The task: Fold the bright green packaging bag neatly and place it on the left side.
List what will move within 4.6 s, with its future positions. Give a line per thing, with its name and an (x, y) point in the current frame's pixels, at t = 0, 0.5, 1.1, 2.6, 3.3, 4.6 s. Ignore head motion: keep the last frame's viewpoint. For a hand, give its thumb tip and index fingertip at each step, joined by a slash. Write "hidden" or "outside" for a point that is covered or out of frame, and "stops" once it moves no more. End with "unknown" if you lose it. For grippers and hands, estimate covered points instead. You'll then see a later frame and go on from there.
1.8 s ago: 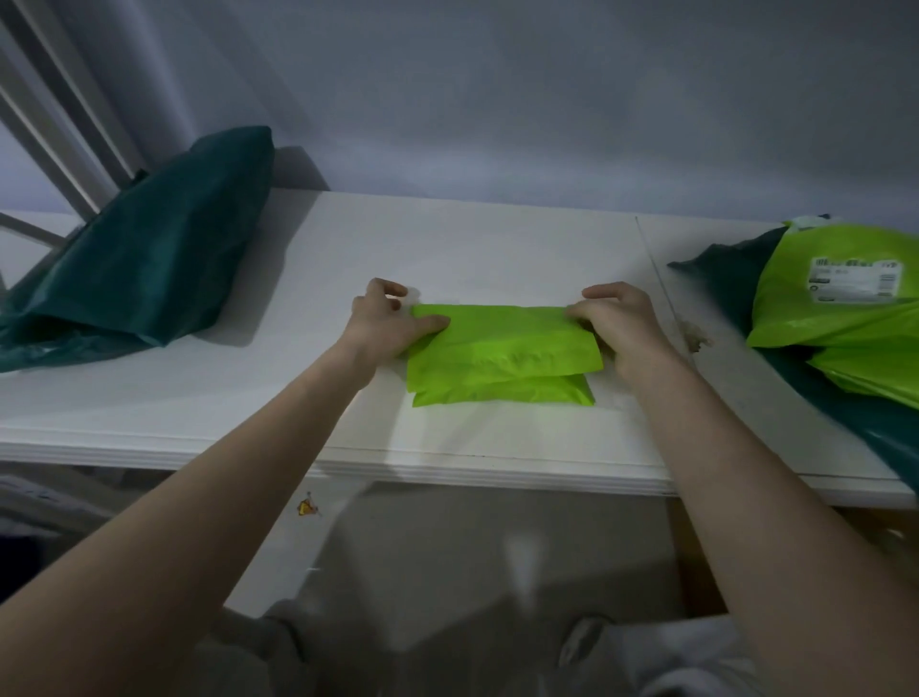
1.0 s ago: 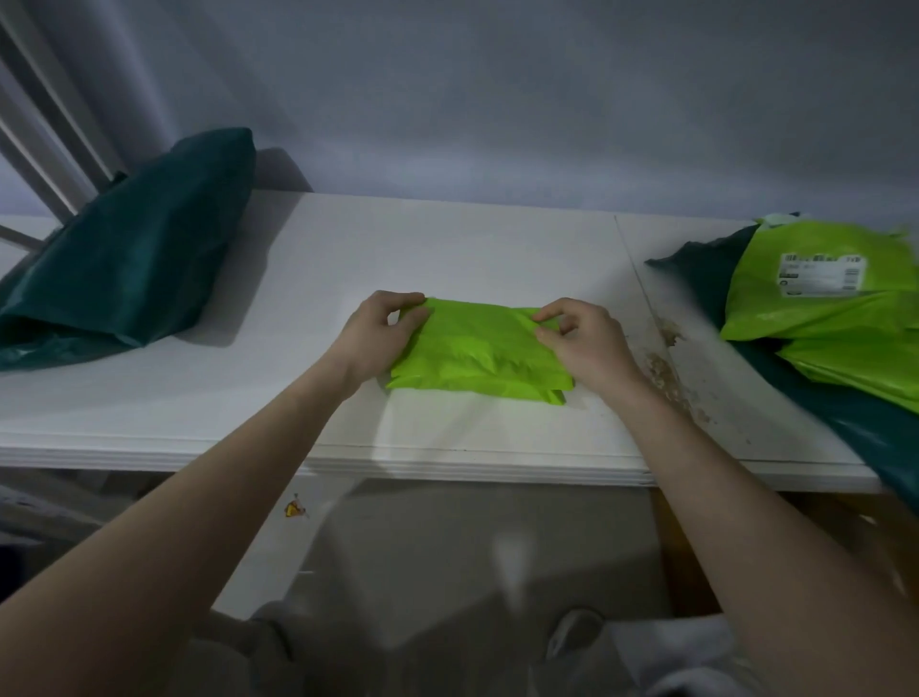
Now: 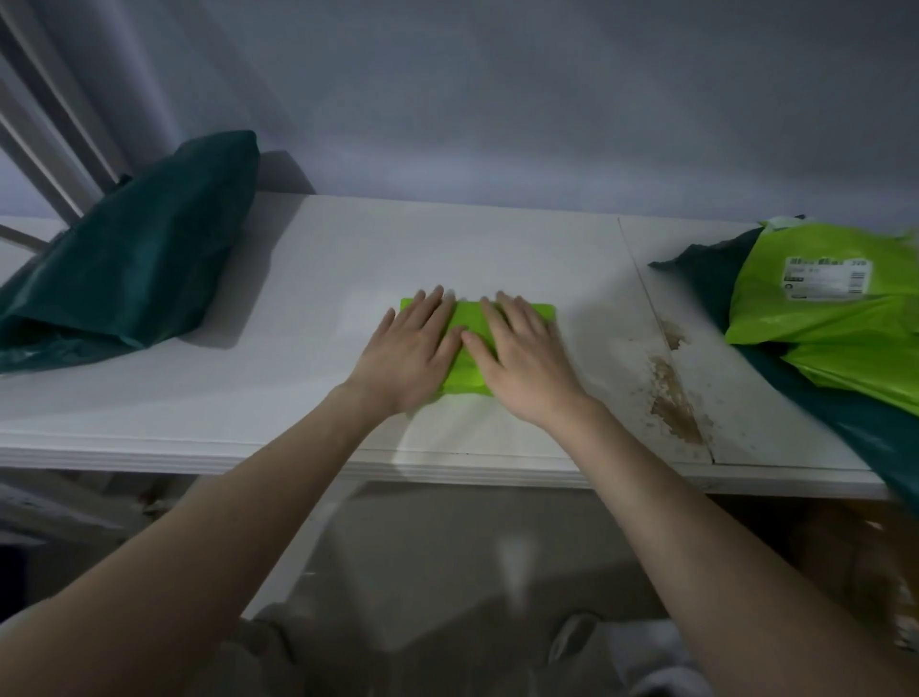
plain bright green packaging bag: (472, 345) (471, 350) (483, 324) (498, 305) (490, 303) (400, 287)
left hand: (461, 333)/(454, 301) (465, 344)/(449, 331) (424, 302)/(432, 279) (444, 368)/(431, 345) (500, 360)/(492, 319) (414, 337)/(400, 317)
right hand: (468, 334)/(484, 295) (467, 340)/(477, 297) (482, 314)/(509, 318) (469, 359)/(482, 334) (509, 369)/(512, 324) (430, 337)/(425, 292)

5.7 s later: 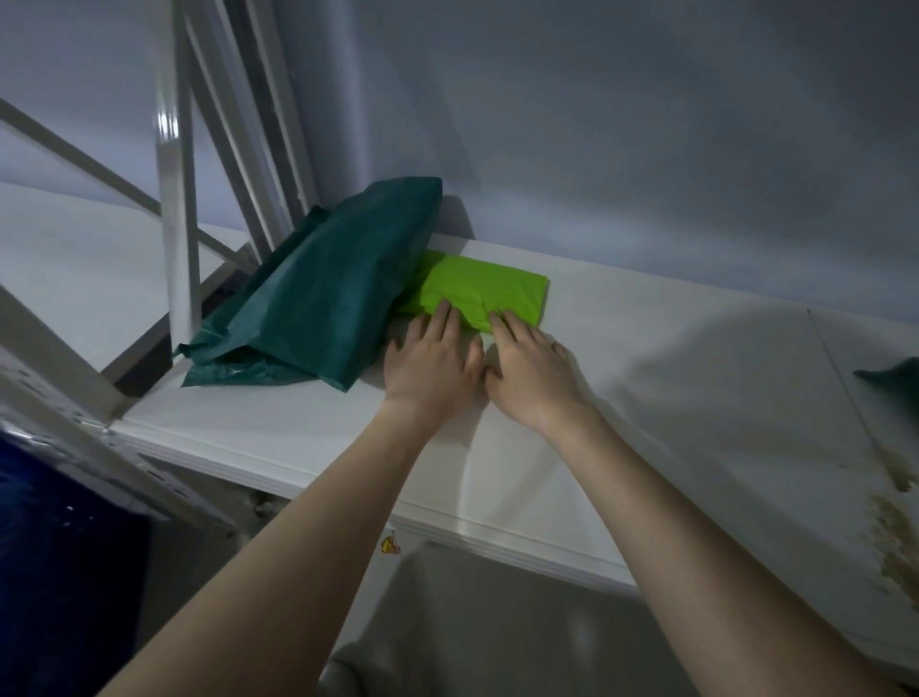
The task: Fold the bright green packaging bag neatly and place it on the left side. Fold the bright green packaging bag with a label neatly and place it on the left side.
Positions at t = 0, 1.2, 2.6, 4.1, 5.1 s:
plain bright green packaging bag: (474, 290) (454, 288) stops
bright green packaging bag with white label: outside outside outside (624, 306) (621, 315)
left hand: (475, 338)/(453, 298) outside outside (634, 327)/(621, 316) (613, 341)/(616, 329)
right hand: (487, 364)/(492, 307) outside outside (807, 392)/(791, 379) (809, 366)/(787, 409)

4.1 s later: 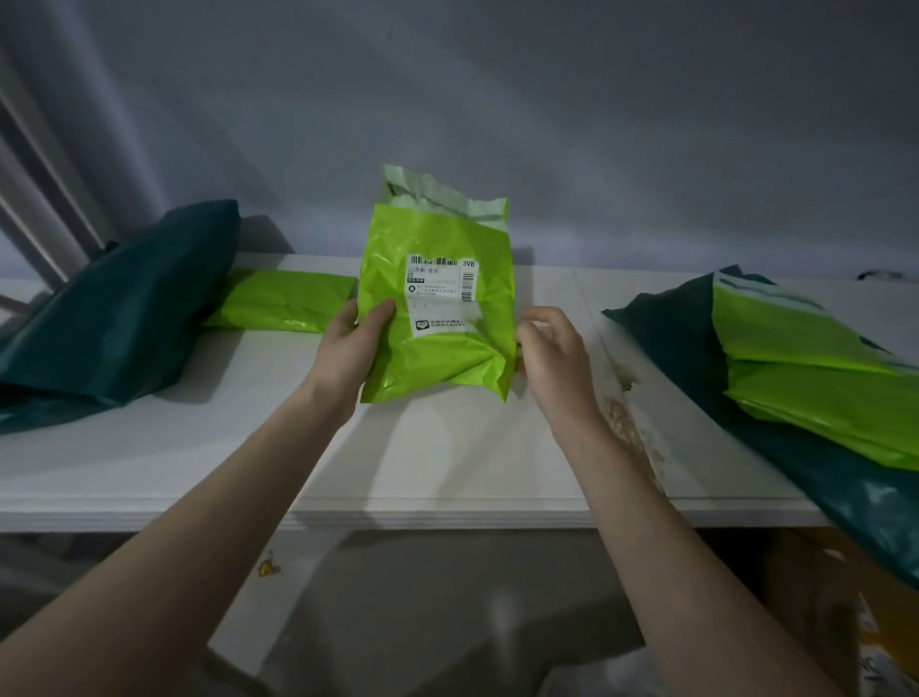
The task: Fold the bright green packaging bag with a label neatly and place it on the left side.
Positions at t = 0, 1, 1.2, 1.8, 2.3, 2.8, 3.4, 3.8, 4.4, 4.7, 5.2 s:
bright green packaging bag with white label: (439, 292) (430, 299) (410, 316) (412, 307) (449, 322) (497, 287) (507, 291) (509, 292) (502, 299) (474, 313) (464, 374)
left hand: (390, 301)/(391, 295) (378, 315)/(383, 306) (364, 327)/(367, 320) (366, 318)/(369, 310) (397, 321)/(403, 321) (421, 336)/(441, 353) (408, 355)/(425, 344) (414, 353)/(428, 336) (397, 337)/(422, 323) (407, 317)/(429, 337) (417, 375)/(391, 368)
right hand: (515, 325)/(508, 319) (521, 307)/(515, 342) (505, 323)/(497, 367) (491, 326)/(504, 342) (488, 331)/(483, 324) (540, 307)/(537, 304) (553, 310)/(546, 305) (552, 311)/(548, 306) (546, 314)/(541, 306) (520, 323)/(513, 312) (516, 373)/(525, 355)

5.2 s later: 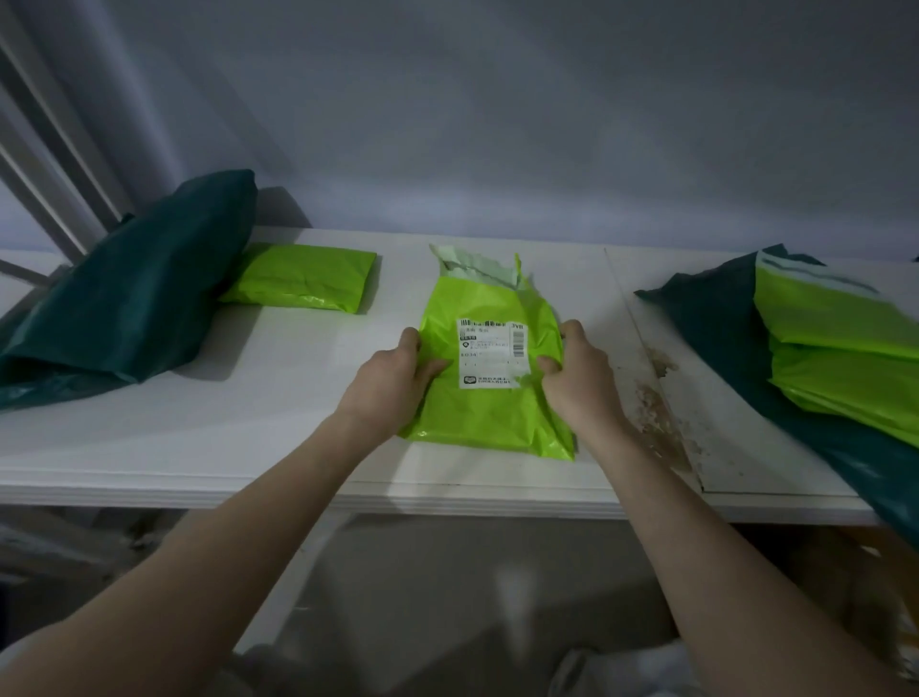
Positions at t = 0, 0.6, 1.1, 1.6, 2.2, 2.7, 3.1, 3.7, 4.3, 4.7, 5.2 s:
bright green packaging bag with white label: (491, 356) (481, 368) (478, 380) (478, 381) (478, 378) (484, 345) (485, 347) (487, 367) stops
left hand: (441, 356)/(413, 348) (438, 353)/(428, 332) (445, 369)/(437, 327) (441, 362)/(419, 319) (416, 359)/(404, 354) (412, 328)/(415, 329) (393, 298)/(415, 315) (422, 322)/(425, 324) (437, 341)/(437, 314) (437, 357)/(435, 315) (437, 372)/(429, 323)
right hand: (544, 357)/(554, 338) (508, 361)/(521, 333) (520, 353)/(525, 345) (519, 357)/(525, 328) (535, 377)/(553, 354) (556, 351)/(555, 341) (567, 305)/(550, 324) (550, 339)/(556, 326) (536, 352)/(533, 325) (532, 364)/(535, 333) (528, 376)/(533, 336)

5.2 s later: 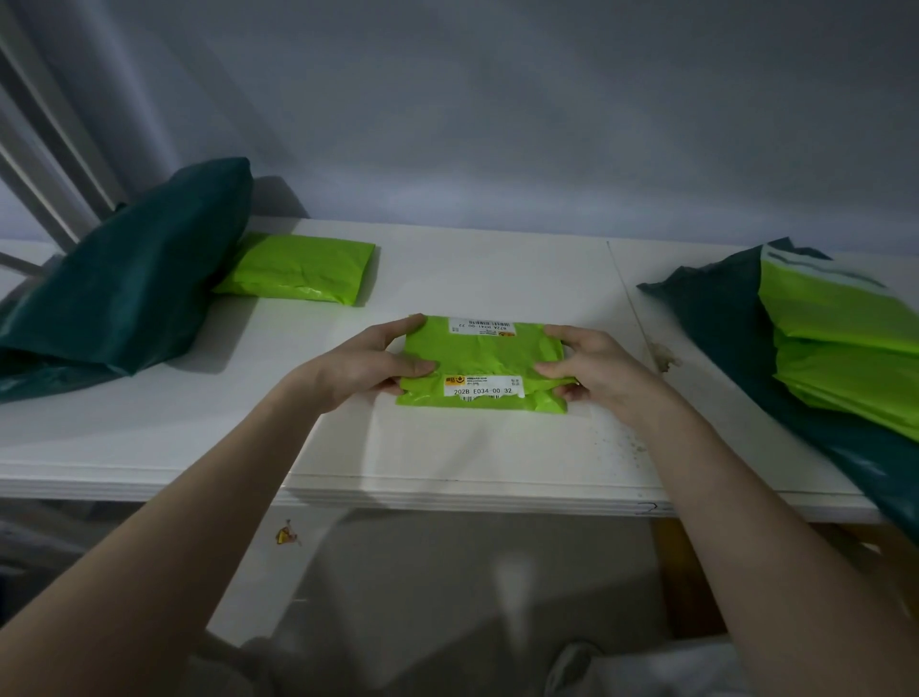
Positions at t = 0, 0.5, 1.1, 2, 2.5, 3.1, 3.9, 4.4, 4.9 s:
bright green packaging bag with white label: (482, 364) (481, 363) (478, 363) (465, 363) (490, 338) (492, 335) (495, 338) (494, 348) (478, 348)
left hand: (436, 365)/(428, 316) (433, 370)/(427, 316) (444, 315)/(428, 291) (435, 333)/(446, 308) (428, 355)/(445, 338) (450, 394)/(440, 372) (459, 390)/(446, 368) (458, 348)/(426, 340) (451, 311)/(419, 332)
right hand: (529, 370)/(534, 329) (528, 375)/(527, 332) (516, 331)/(525, 312) (463, 352)/(470, 341) (447, 389)/(446, 342) (465, 388)/(472, 356) (513, 384)/(529, 360) (529, 347)/(567, 326) (510, 361)/(542, 330)

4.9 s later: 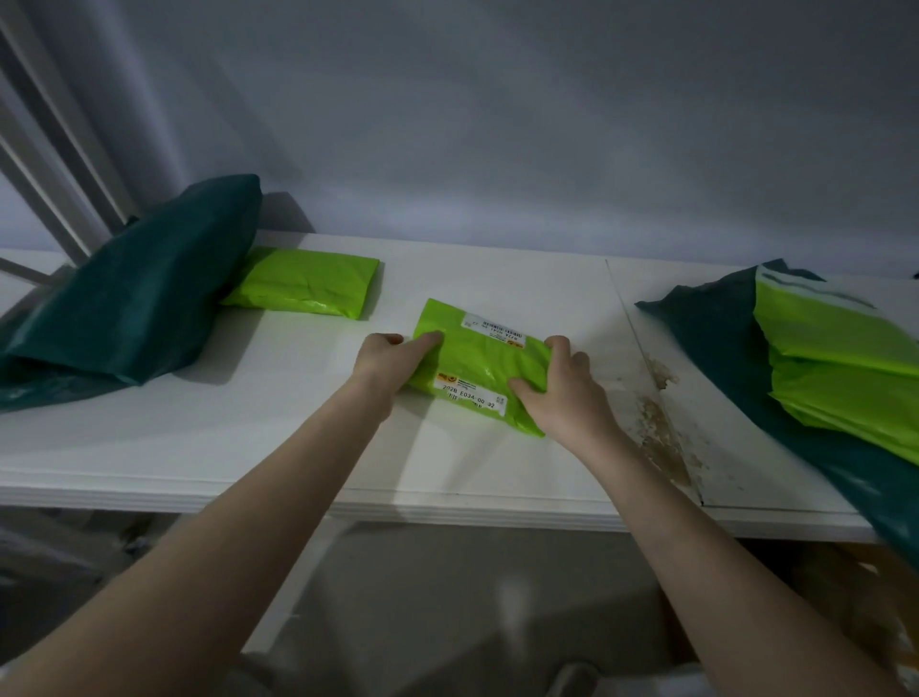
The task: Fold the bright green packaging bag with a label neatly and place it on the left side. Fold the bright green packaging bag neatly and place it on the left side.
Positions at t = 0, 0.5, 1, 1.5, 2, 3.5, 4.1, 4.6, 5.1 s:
bright green packaging bag with white label: (481, 364) (464, 333) (360, 311) (326, 341) (317, 339) (268, 344) stops
plain bright green packaging bag: (830, 320) (830, 320) (830, 320) (830, 320) (830, 320) (830, 320) (871, 324) (808, 243) (525, 280)
left hand: (454, 326)/(422, 346) (426, 319)/(419, 311) (286, 290)/(246, 266) (283, 365)/(273, 327) (287, 362)/(273, 331) (735, 335)/(720, 308) (825, 345)/(807, 341) (727, 233)/(716, 253) (476, 208)/(477, 191)
right hand: (512, 377)/(543, 346) (487, 357)/(534, 341) (379, 341)/(411, 299) (318, 356)/(349, 324) (307, 359)/(327, 318) outside (918, 363)/outside (848, 311)/(914, 261) (577, 371)/(571, 321)

